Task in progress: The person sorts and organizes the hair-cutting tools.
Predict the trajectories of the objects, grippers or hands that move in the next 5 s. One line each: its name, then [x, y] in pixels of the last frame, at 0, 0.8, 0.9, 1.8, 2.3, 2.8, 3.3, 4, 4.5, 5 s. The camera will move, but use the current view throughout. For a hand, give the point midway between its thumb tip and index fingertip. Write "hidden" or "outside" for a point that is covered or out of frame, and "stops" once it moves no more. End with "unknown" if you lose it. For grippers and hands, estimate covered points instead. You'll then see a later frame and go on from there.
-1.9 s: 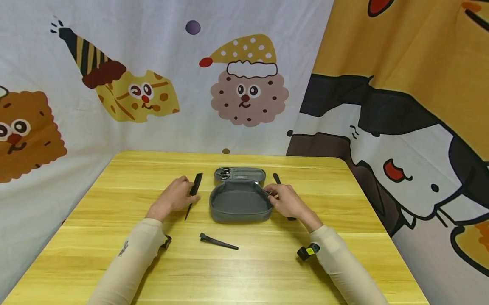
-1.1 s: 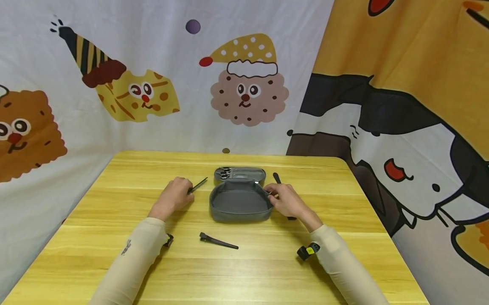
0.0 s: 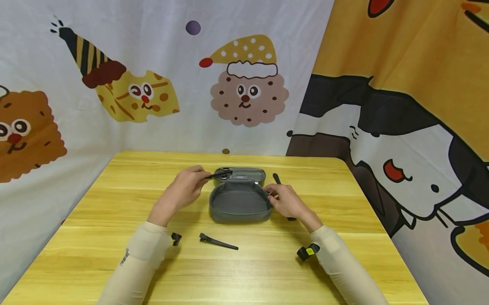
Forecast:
black tail comb: [212, 176] [226, 181] [226, 181] [228, 189] [234, 194] [236, 196] [238, 196] [240, 183] stops
left hand: [210, 179] [225, 184] [225, 184] [228, 189] [236, 195] [238, 198] [241, 196] [242, 184] [237, 181] [230, 177]
right hand: [266, 194] [266, 194] [266, 192] [256, 187] [251, 196] [254, 198] [256, 196] [263, 188] [266, 185] [267, 184]

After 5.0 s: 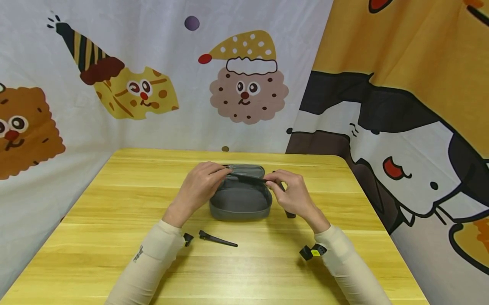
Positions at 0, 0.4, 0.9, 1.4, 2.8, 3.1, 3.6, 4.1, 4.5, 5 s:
black tail comb: [239, 177] [239, 178] [239, 180] [239, 180] [233, 181] [233, 183] [235, 189] [236, 192] stops
left hand: [229, 175] [226, 174] [224, 175] [221, 177] [211, 183] [211, 184] [215, 190] [219, 195] [220, 194] [227, 194]
right hand: [267, 182] [265, 183] [265, 183] [264, 182] [264, 189] [267, 190] stops

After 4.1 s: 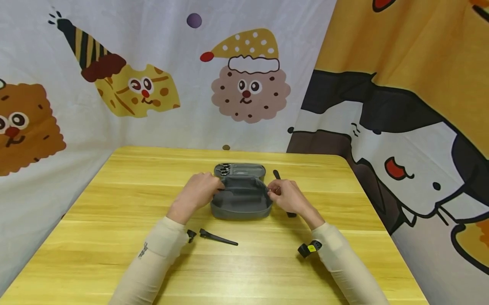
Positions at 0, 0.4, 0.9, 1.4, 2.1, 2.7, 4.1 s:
left hand: [221, 193] [221, 193] [229, 193] [228, 193] [228, 197] [226, 196] [236, 202]

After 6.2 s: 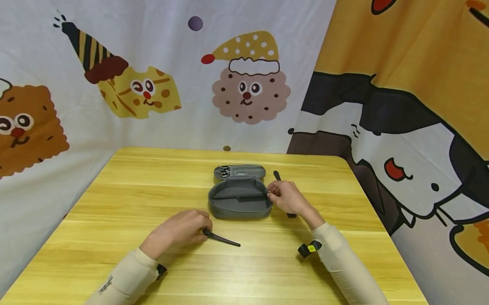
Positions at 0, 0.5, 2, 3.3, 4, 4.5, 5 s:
long black hair clip: [220, 239] [220, 238] [245, 194] [240, 188] [243, 191] stops
left hand: [207, 239] [206, 239] [232, 198] [227, 191] [230, 195] stops
right hand: [268, 193] [268, 193] [268, 194] [268, 176] [260, 184] [257, 196] [259, 198]

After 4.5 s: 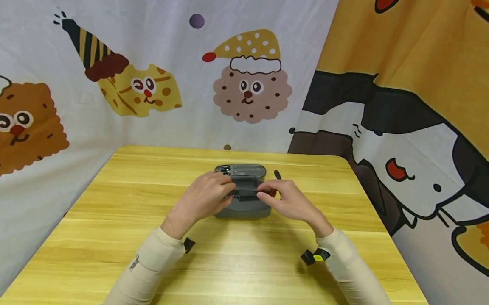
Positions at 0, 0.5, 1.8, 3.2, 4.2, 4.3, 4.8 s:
long black hair clip: [244, 192] [245, 193] [244, 187] [244, 188] [242, 185] stops
right hand: [258, 195] [260, 197] [262, 190] [260, 191] [260, 185] [261, 184] [266, 183]

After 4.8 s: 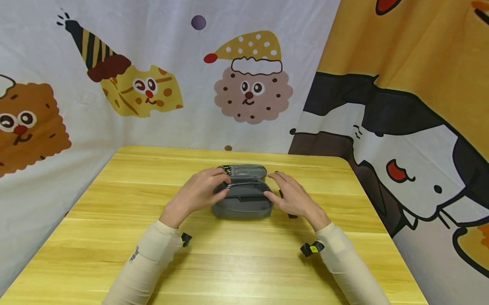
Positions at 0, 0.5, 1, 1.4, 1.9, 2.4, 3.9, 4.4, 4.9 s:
right hand: [267, 184] [269, 190] stops

